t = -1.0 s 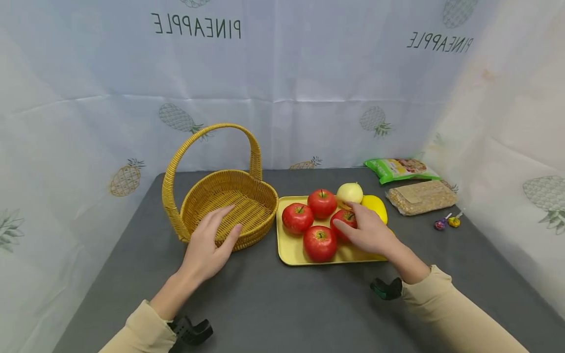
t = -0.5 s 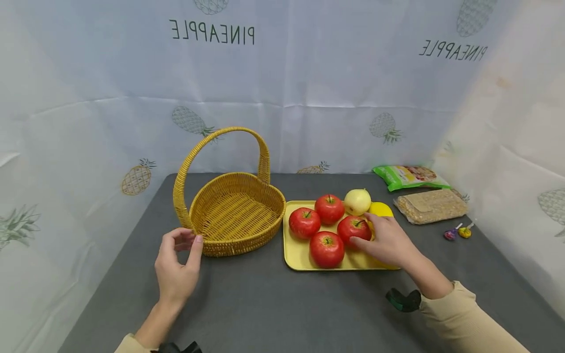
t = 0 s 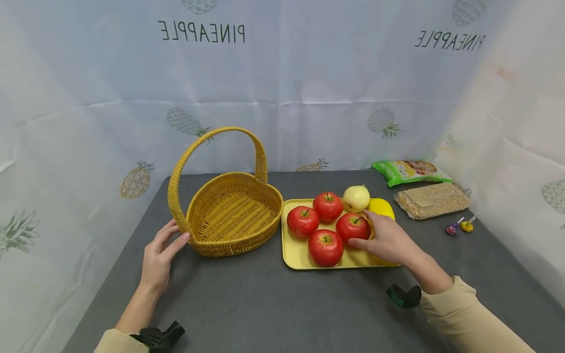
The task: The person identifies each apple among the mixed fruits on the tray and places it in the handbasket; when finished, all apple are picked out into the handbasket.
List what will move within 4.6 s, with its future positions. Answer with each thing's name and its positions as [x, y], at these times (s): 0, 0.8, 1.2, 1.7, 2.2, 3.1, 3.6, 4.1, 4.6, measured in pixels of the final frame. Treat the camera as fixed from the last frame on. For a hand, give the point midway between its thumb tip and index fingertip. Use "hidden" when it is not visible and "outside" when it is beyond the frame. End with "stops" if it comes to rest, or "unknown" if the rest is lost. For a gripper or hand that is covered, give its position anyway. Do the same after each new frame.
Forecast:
red apple: [353, 228] [346, 228] [345, 224] [337, 214] [311, 204] [282, 200] [265, 198] [256, 195] [252, 187]
right hand: [355, 229] [350, 230] [348, 225] [342, 212] [316, 202] [285, 198] [268, 194] [260, 191] [255, 183]

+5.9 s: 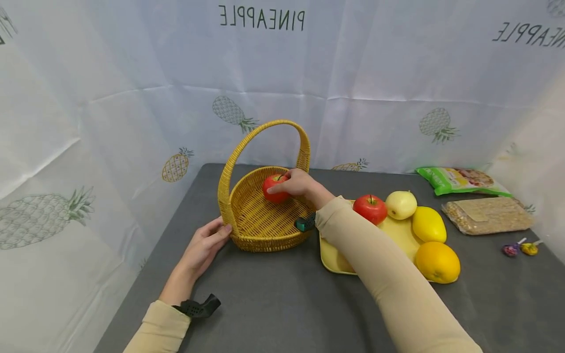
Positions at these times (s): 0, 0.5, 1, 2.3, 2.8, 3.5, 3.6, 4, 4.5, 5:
right hand: [274, 187] [271, 186] [273, 181] [346, 190] [367, 191] [381, 200] [380, 201] unknown

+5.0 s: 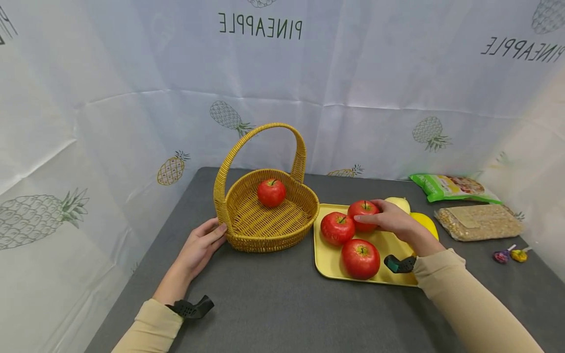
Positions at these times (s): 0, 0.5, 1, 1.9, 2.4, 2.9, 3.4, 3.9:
red apple: [364, 216] [364, 215] [363, 210] [353, 197] [338, 194] [326, 195] [314, 198] [307, 197]
right hand: [363, 212] [363, 214] [363, 209] [353, 193] [338, 192] [325, 191] [314, 194] [307, 191]

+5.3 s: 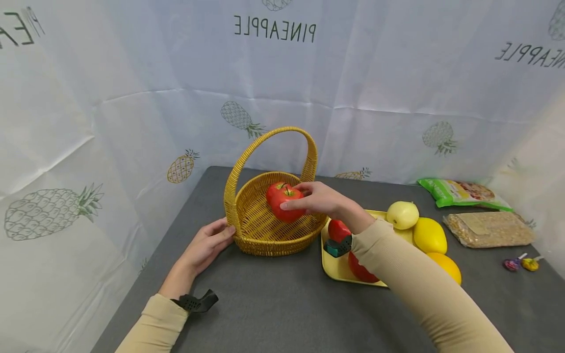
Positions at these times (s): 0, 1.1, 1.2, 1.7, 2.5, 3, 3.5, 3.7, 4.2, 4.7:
red apple: [289, 204] [278, 207] [277, 206] [269, 208] [261, 214] stops
right hand: [287, 199] [274, 202] [273, 202] [265, 204] [257, 210] [256, 210] [254, 206] [255, 207] [256, 207] [267, 207]

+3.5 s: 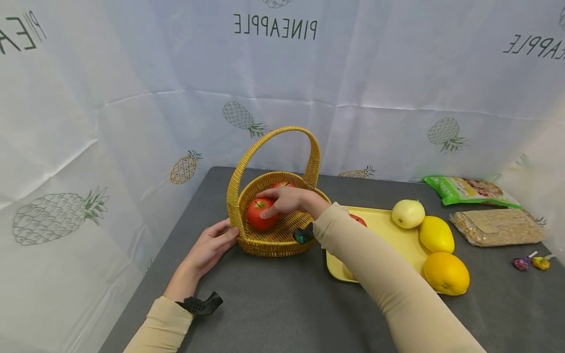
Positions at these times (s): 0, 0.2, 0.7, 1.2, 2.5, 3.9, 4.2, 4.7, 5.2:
red apple: [369, 272] [369, 272] [369, 272] [369, 272] [369, 272] [369, 272] [369, 272] [377, 262] [375, 256]
right hand: [257, 207] [258, 208] [259, 208] [270, 207] [344, 203] [372, 252] [372, 256] stops

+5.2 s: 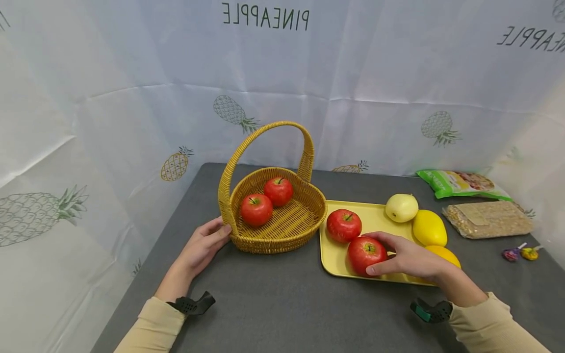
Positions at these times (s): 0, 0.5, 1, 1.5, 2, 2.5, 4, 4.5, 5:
red apple: [367, 256] [371, 252] [372, 240] [355, 223] [348, 218] [334, 211] [301, 212] [288, 218] [269, 220]
right hand: [367, 254] [371, 251] [373, 236] [362, 222] [353, 214] [338, 208] [306, 206] [290, 213] [275, 216]

